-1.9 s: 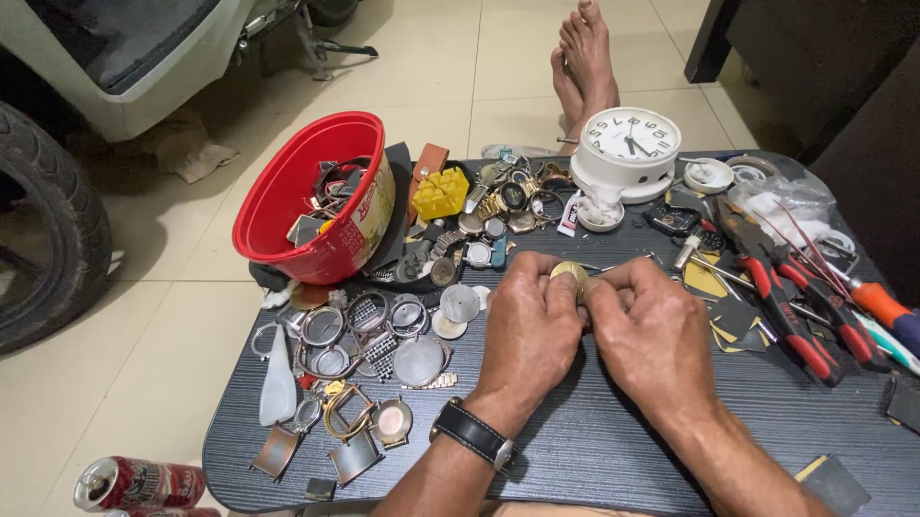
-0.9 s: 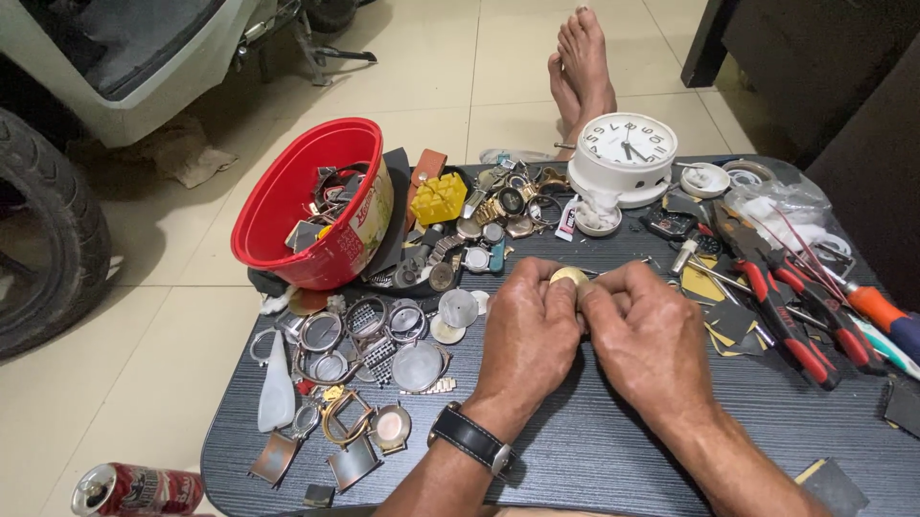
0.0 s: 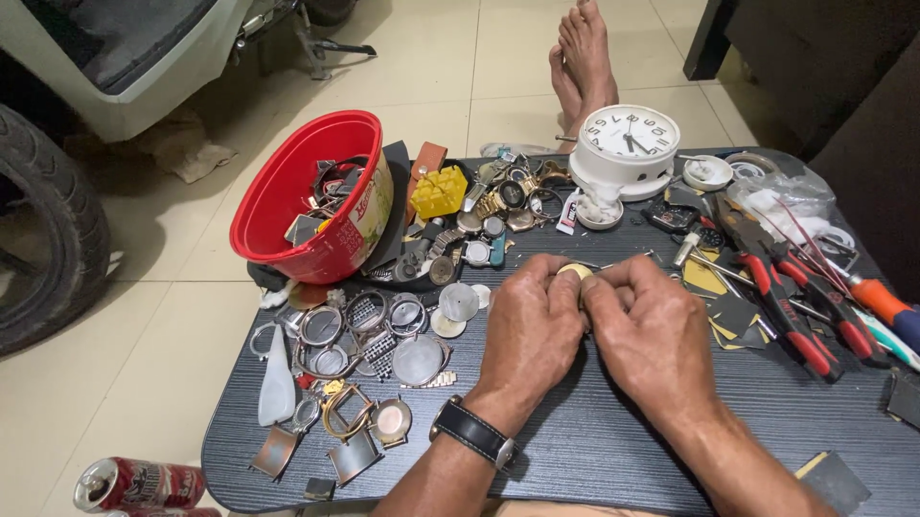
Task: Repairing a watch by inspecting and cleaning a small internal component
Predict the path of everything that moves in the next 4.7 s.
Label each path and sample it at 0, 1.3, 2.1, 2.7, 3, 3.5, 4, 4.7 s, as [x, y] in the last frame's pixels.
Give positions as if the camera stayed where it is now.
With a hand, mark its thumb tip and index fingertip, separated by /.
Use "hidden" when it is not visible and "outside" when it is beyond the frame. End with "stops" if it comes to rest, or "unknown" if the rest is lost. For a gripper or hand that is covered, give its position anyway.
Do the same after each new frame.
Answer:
small round brass watch dial: [575, 274] [579, 276] [571, 269] [576, 270] [570, 271] [564, 268] [563, 269] [569, 257]
left hand: [563, 275]/[576, 273] [566, 277]/[585, 274] [567, 280]/[575, 263] [564, 276]/[580, 268] [562, 273]/[570, 266] stops

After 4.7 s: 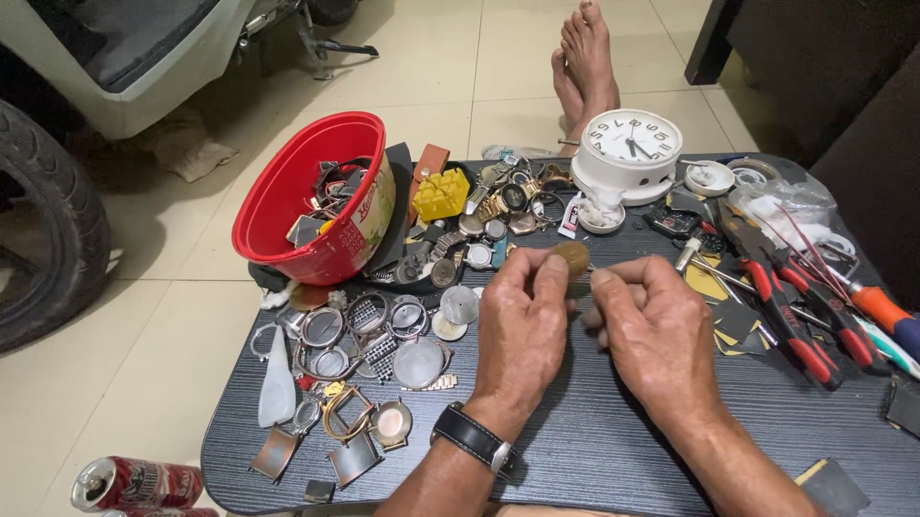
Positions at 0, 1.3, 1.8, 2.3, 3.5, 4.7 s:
small round brass watch dial: [571, 260] [576, 274] stops
left hand: [553, 266]/[570, 265] [560, 284]/[575, 278] [564, 283]/[581, 278] [565, 285]/[581, 281] [567, 288]/[588, 285] [564, 289]/[572, 272]

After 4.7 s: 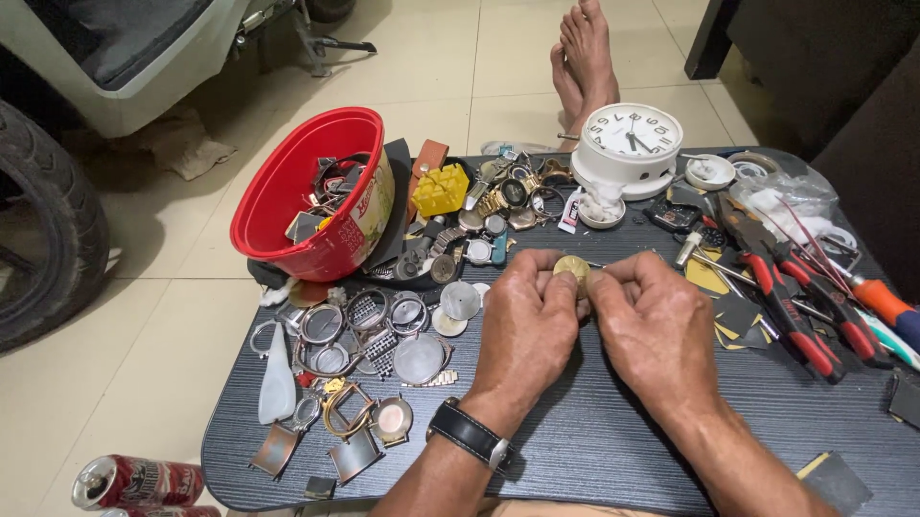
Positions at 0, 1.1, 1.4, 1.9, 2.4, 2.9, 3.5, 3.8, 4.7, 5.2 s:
left hand: [565, 283]/[572, 267] [568, 280]/[574, 270] [566, 283]/[569, 269] [563, 277]/[566, 261] [565, 275]/[568, 258] [565, 281]/[569, 265] [561, 279]/[566, 265] [561, 276]/[565, 261] [561, 282]/[557, 259] [558, 281]/[555, 256]

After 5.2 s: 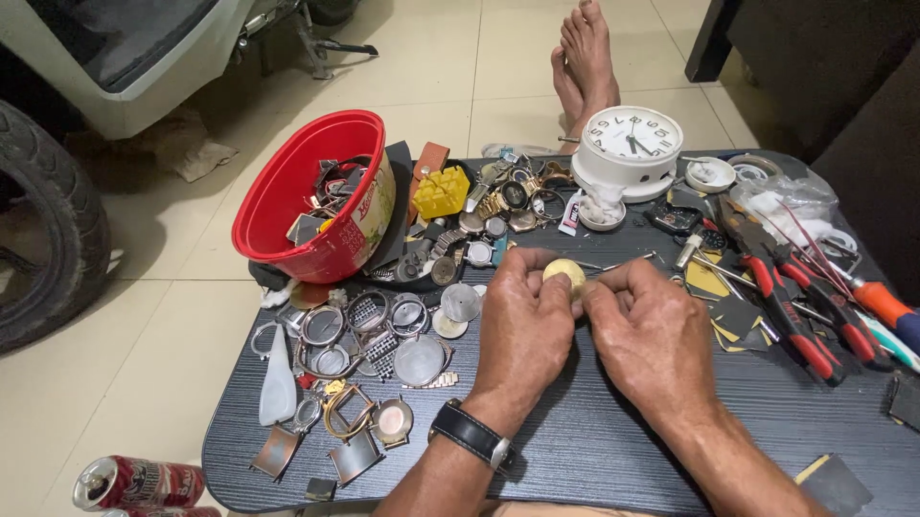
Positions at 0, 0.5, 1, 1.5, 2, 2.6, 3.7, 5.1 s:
left hand: [559, 283]/[556, 258] [567, 282]/[575, 262] [564, 277]/[567, 272] [565, 277]/[578, 277] [553, 270]/[568, 270] [558, 278]/[568, 269] [544, 268]/[553, 260] [560, 275]/[572, 265]
right hand: [590, 296]/[591, 302] [598, 281]/[598, 287] [589, 278]/[587, 281] [582, 280]/[585, 283] [581, 286]/[584, 289] [583, 285]/[581, 295] [588, 288]/[590, 297] [592, 281]/[593, 284]

